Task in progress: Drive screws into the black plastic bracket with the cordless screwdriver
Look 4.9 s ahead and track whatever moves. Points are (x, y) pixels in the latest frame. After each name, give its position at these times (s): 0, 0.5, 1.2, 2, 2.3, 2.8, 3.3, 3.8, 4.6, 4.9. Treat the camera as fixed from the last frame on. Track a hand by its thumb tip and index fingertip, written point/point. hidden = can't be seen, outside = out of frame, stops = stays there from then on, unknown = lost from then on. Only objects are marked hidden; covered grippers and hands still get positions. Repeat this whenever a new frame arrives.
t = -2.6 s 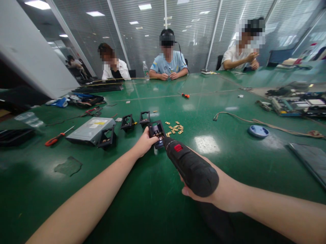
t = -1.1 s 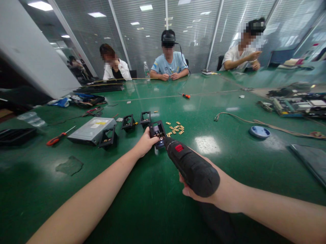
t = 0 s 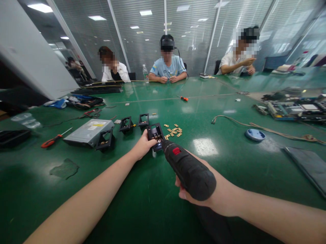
black cordless screwdriver: (190, 171) (189, 171) (189, 171) (188, 172) (190, 170) (195, 168) (198, 169) (199, 170) (198, 170) (196, 171)
right hand: (182, 201)/(174, 154) (182, 201)/(173, 154) (181, 200)/(175, 151) (181, 204)/(174, 156) (184, 213)/(181, 181) (189, 211)/(180, 187) (188, 209)/(182, 190) (188, 211)/(182, 193) (188, 212)/(181, 190) (185, 212)/(179, 194)

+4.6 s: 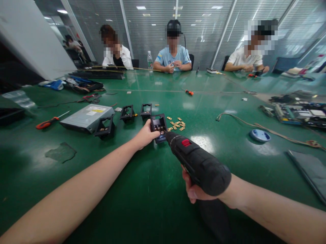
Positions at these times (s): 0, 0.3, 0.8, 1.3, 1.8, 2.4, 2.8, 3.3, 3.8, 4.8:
black cordless screwdriver: (201, 165) (198, 166) (194, 165) (192, 165) (191, 164) (192, 165) (193, 165) stops
right hand: (188, 205)/(181, 183) (184, 204)/(179, 187) (187, 207)/(187, 190) (186, 207)/(185, 187) (189, 212)/(184, 186) (191, 217)/(185, 187) (188, 208)/(187, 186) (189, 210)/(188, 189) stops

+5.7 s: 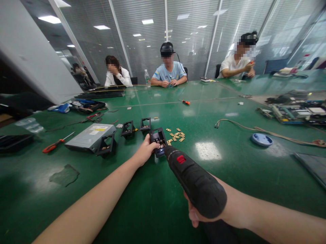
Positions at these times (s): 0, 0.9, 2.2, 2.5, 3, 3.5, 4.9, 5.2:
right hand: (191, 233)/(190, 211) (194, 235)/(188, 208) outside/(186, 202) (195, 238)/(185, 201) (195, 232)/(188, 206) (193, 233)/(186, 202) (189, 231)/(187, 205) unknown

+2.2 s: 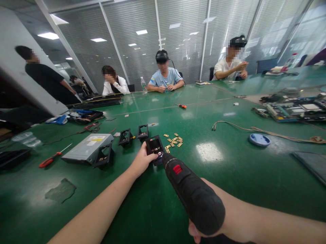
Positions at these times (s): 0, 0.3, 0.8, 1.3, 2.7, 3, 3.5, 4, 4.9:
black cordless screwdriver: (193, 195) (195, 195) (196, 196) (195, 196) (194, 197) hidden hidden hidden (191, 202)

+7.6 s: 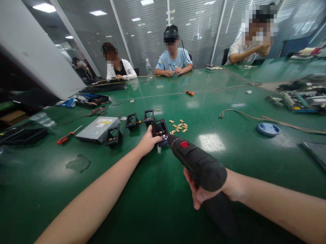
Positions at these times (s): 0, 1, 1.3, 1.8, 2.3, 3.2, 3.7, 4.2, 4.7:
left hand: (162, 139)/(160, 128) (162, 139)/(160, 128) (162, 138)/(160, 128) (162, 138)/(160, 127) (162, 139)/(160, 128) (163, 139)/(160, 128) (160, 131)/(160, 125) stops

